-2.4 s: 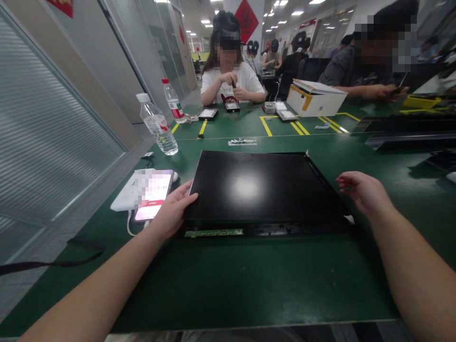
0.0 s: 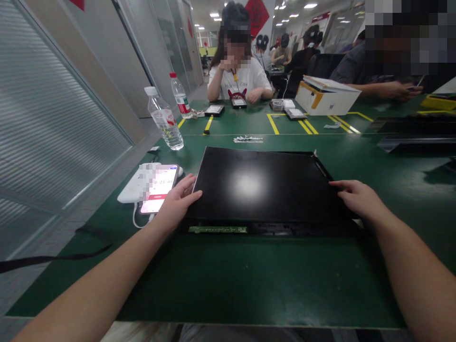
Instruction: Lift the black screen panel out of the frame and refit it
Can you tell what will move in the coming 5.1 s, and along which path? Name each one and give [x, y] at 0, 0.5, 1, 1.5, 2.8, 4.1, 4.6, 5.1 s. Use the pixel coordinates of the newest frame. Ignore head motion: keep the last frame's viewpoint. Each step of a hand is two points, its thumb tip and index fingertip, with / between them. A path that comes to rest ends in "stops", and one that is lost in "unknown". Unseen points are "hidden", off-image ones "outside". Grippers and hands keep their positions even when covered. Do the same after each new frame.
left hand: [205, 192]/[203, 178] [204, 197]/[204, 184] [204, 197]/[202, 185] [204, 198]/[203, 186] [207, 219]/[206, 203] [205, 221]/[207, 212] [204, 220]/[206, 212] [204, 206]/[204, 200]

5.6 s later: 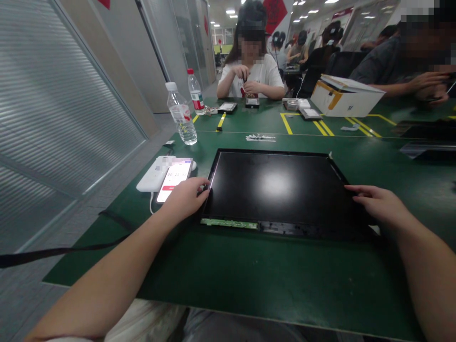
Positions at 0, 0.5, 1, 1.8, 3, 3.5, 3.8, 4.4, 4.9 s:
left hand: [208, 191]/[209, 186] [209, 192]/[212, 188] [208, 190]/[212, 181] [208, 190]/[211, 184] [209, 184]/[211, 173] [210, 183]/[209, 174] [213, 185]/[206, 171] [218, 181]/[218, 174] [217, 177]/[222, 170]

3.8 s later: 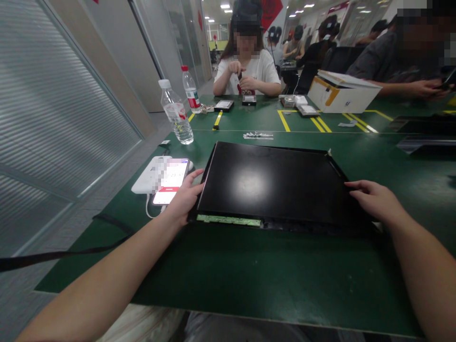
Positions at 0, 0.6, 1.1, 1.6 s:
left hand: [211, 185]/[203, 171] [215, 181]/[216, 174] stops

